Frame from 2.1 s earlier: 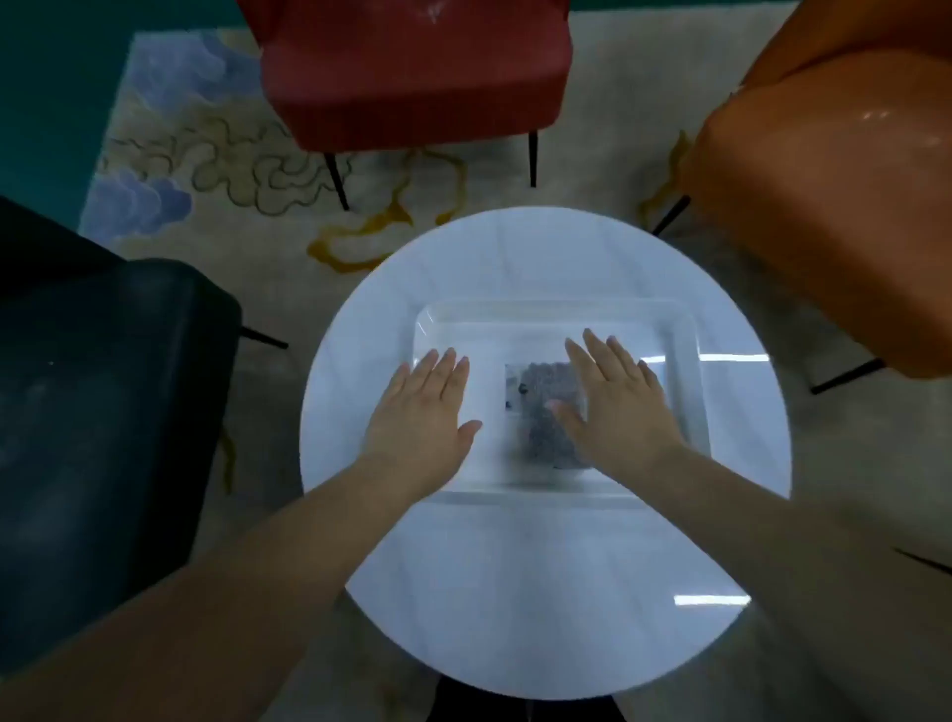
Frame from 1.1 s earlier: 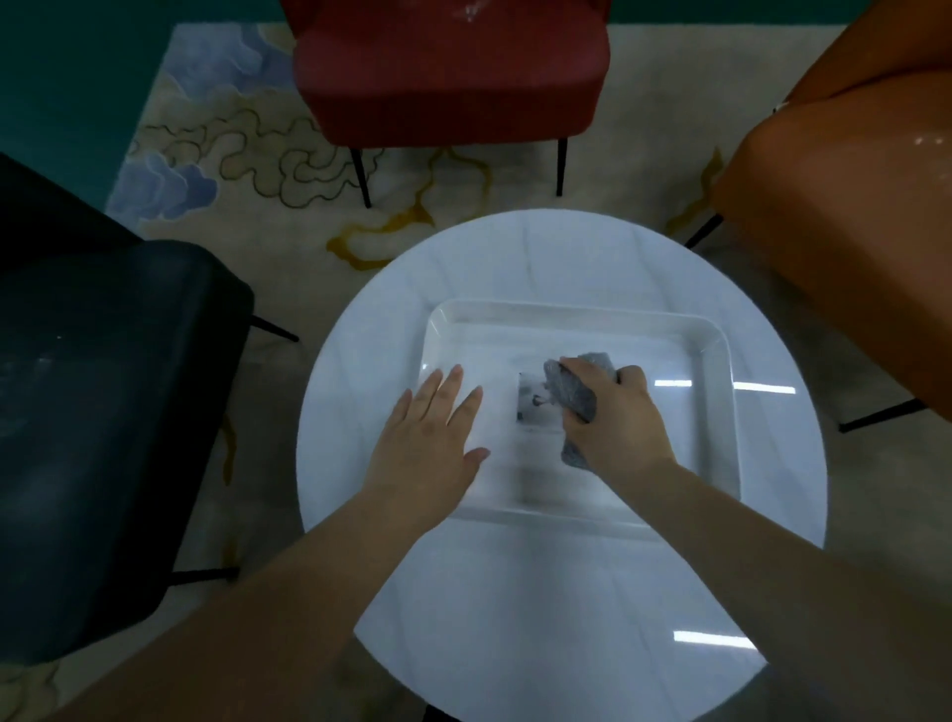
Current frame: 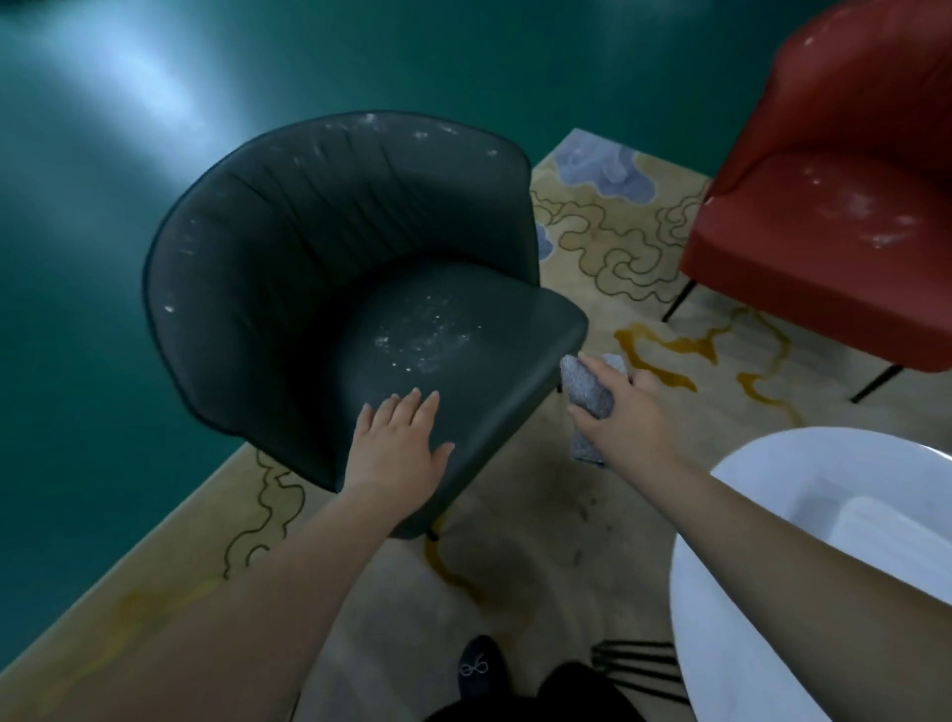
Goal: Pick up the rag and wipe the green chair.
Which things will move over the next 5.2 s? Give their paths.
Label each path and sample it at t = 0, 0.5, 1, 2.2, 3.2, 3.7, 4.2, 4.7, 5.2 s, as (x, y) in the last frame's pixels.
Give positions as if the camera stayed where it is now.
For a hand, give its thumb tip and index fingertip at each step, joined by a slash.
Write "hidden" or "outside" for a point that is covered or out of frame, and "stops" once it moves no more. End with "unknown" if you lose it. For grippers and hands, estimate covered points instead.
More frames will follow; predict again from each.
gray rag: (589, 396) (478, 283) (442, 276) (415, 302) (399, 289) (375, 327) (380, 349) (394, 340) (410, 342)
left hand: (454, 432)/(435, 380) (403, 348)/(375, 318) (393, 336)/(367, 320) (380, 357)/(359, 350) (376, 361)/(350, 350) (384, 369)/(356, 353) (392, 376)/(357, 362) (412, 396)/(364, 370) (413, 400)/(365, 377)
right hand: (573, 401)/(585, 346) (465, 296)/(465, 258) (436, 288)/(432, 261) (413, 312)/(417, 308) (392, 305)/(400, 298) (375, 342)/(379, 334) (383, 353)/(367, 350) (400, 347)/(384, 337) (408, 364)/(414, 352)

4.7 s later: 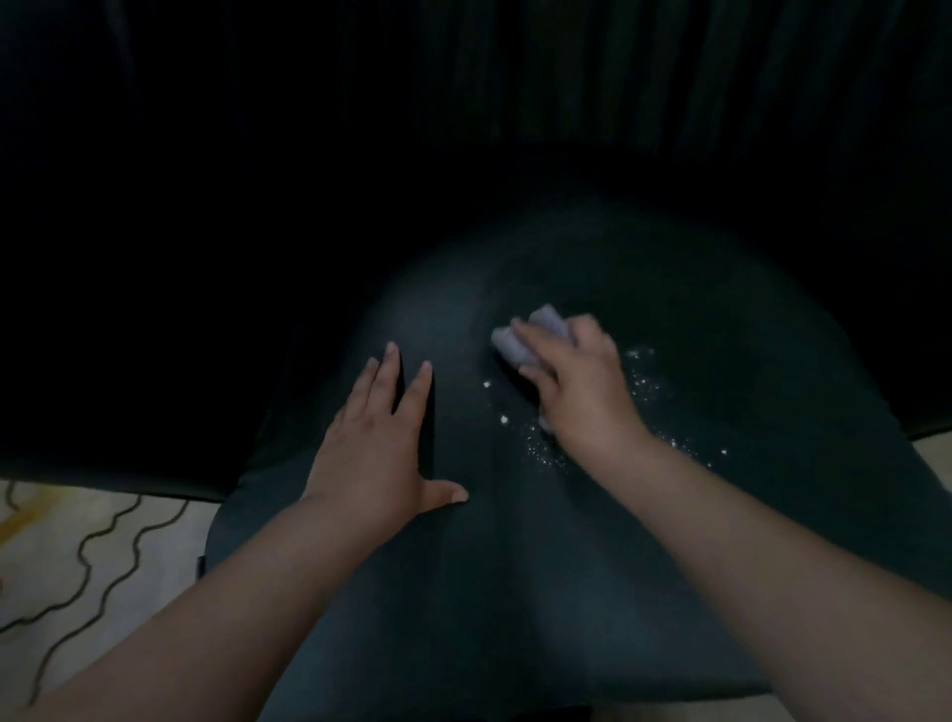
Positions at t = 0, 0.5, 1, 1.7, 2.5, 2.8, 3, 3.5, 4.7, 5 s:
gray rag: (530, 339) (559, 365) (518, 407) (750, 418) (757, 353) (658, 321) (605, 313) (646, 255) (464, 311) (495, 409)
left hand: (469, 486)/(424, 349) (464, 498)/(413, 367) (472, 505)/(420, 372) (514, 505)/(481, 370) (527, 456)/(494, 323) (520, 445)/(490, 314) (517, 426)/(482, 299) (548, 346)/(517, 234) (463, 372)/(395, 257) (452, 451)/(383, 330)
right hand: (530, 357)/(516, 312) (517, 403)/(548, 383) (485, 435)/(497, 420) (729, 410)/(751, 420) (734, 341)/(752, 340) (618, 353)/(652, 343) (586, 339)/(581, 320) (627, 280)/(634, 266) (467, 342)/(445, 298) (496, 426)/(470, 415)

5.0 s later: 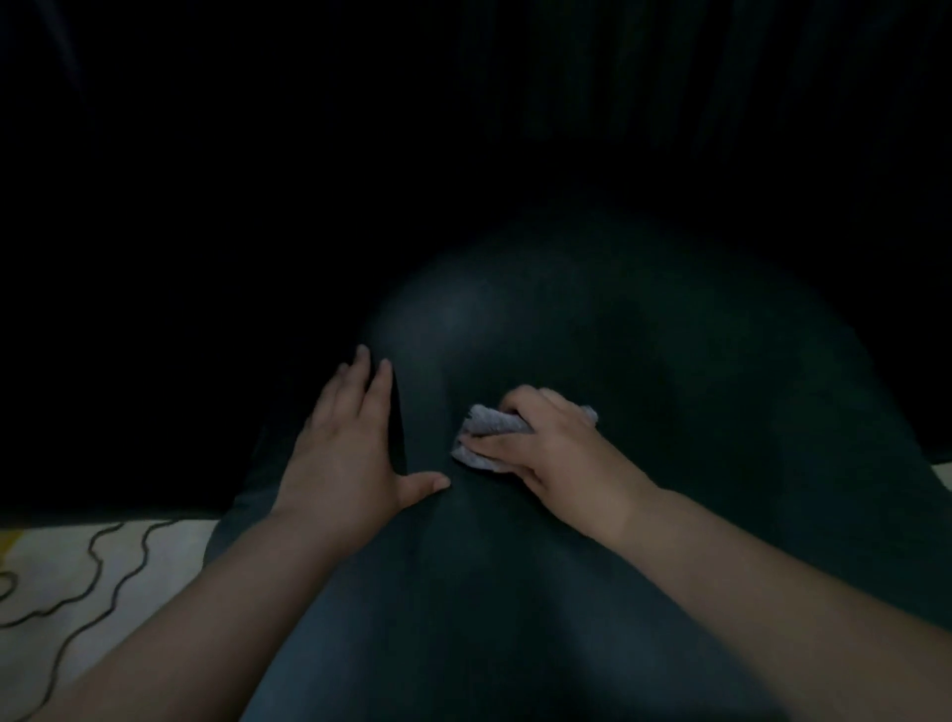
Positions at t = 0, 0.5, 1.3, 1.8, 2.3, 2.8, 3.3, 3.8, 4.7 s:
gray rag: (495, 435) (596, 335) outside outside outside outside outside outside outside
left hand: (451, 476)/(380, 350) (367, 428)/(289, 260) outside outside outside outside outside outside outside
right hand: (496, 455)/(470, 438) (574, 349)/(558, 272) unknown

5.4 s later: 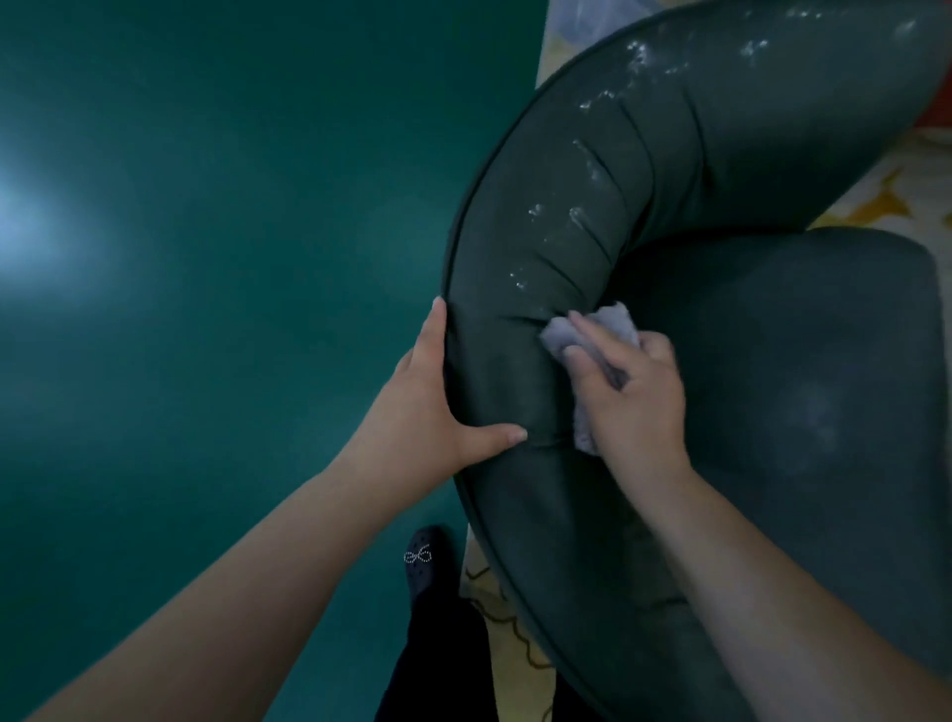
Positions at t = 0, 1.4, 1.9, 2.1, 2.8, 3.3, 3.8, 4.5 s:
gray rag: (591, 350) (546, 212) (602, 219) (599, 222) (604, 245) (630, 280) (591, 135) (608, 75)
left hand: (522, 435)/(437, 294) (499, 247)/(517, 130) (517, 189)/(554, 111) (518, 178)/(562, 102) (540, 164)/(583, 84) (550, 176)/(572, 84) (553, 167)/(575, 89) (554, 148)/(600, 73)
right hand: (565, 349)/(568, 308) (537, 211)/(557, 174) (603, 197)/(627, 188) (591, 208)/(615, 196) (590, 237)/(609, 215) (627, 262)/(636, 249) (577, 136)/(601, 102) (590, 81)/(609, 49)

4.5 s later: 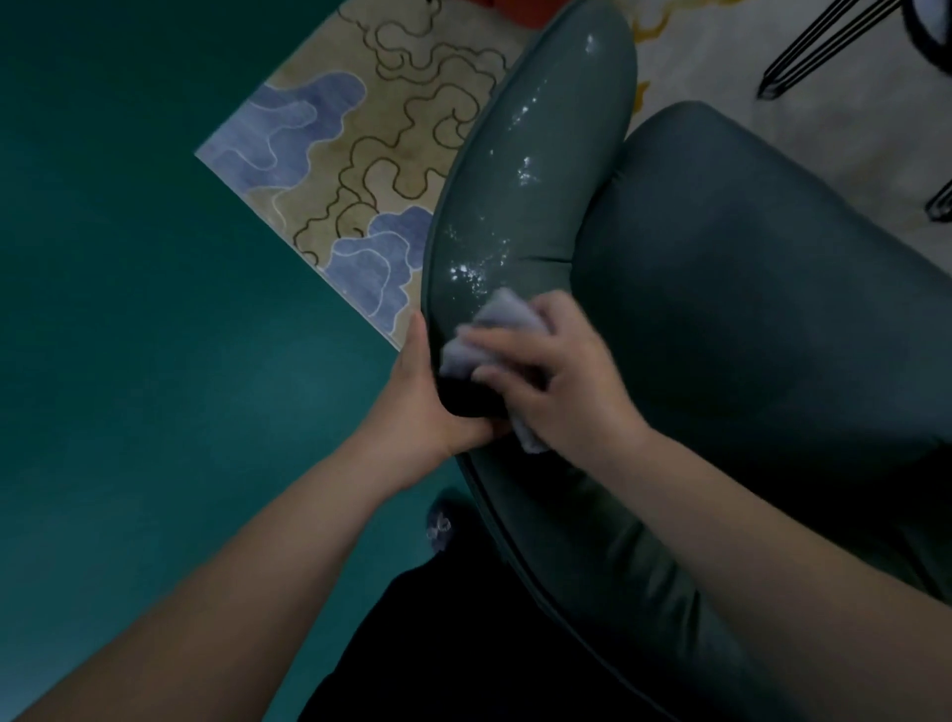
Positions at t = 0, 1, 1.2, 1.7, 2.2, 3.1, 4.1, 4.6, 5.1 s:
gray rag: (495, 342) (557, 298) (548, 316) (566, 300) (463, 245) (471, 224) (528, 327) (526, 262) (528, 147)
left hand: (511, 425)/(452, 314) (484, 376)/(438, 253) (490, 373)/(444, 253) (491, 374)/(447, 261) (467, 345)/(429, 234) (442, 330)/(443, 218) (466, 344)/(448, 221) (477, 285)/(448, 197) (479, 230)/(472, 128)
right hand: (486, 361)/(471, 324) (528, 314)/(527, 282) (514, 332)/(518, 315) (539, 301)/(542, 286) (447, 260)/(446, 232) (456, 240)/(453, 217) (511, 342)/(500, 309) (508, 270)/(505, 236) (510, 154)/(517, 122)

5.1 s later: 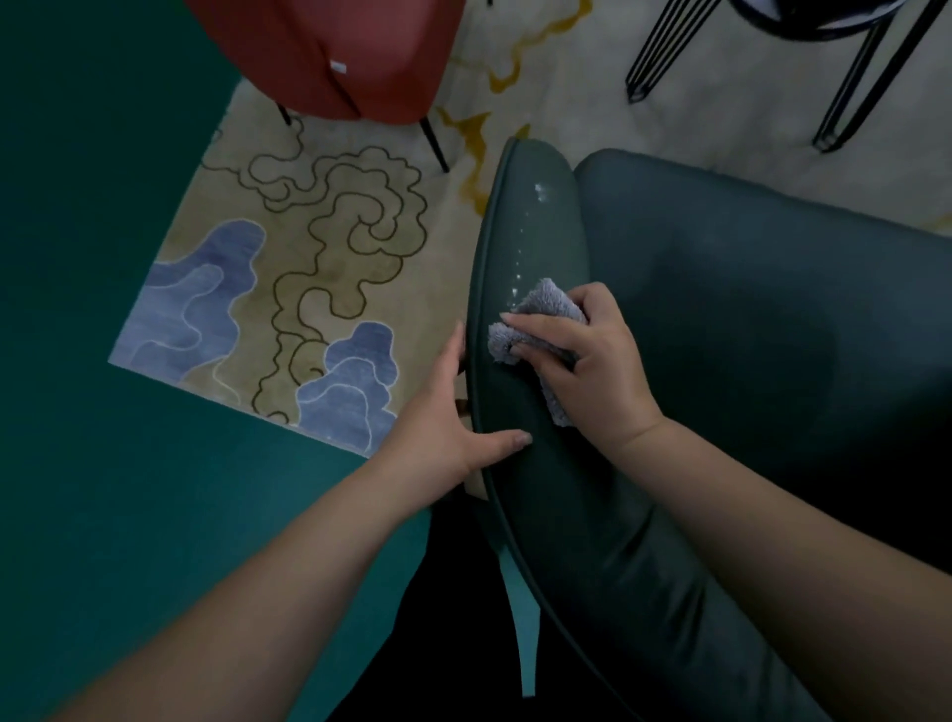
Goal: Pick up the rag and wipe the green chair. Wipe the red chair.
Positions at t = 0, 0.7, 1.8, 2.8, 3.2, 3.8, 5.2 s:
gray rag: (537, 329) (540, 213) (536, 363) (650, 283) (592, 207) (367, 26) outside
left hand: (528, 438)/(461, 322) (514, 356)/(478, 235) (492, 387)/(486, 258) (480, 338)/(474, 252) (397, 290)/(394, 228) (221, 117)/(232, 56) outside
right hand: (521, 342)/(514, 309) (525, 213)/(529, 187) (516, 390)/(508, 355) (650, 255)/(637, 247) (592, 182)/(589, 162) outside outside

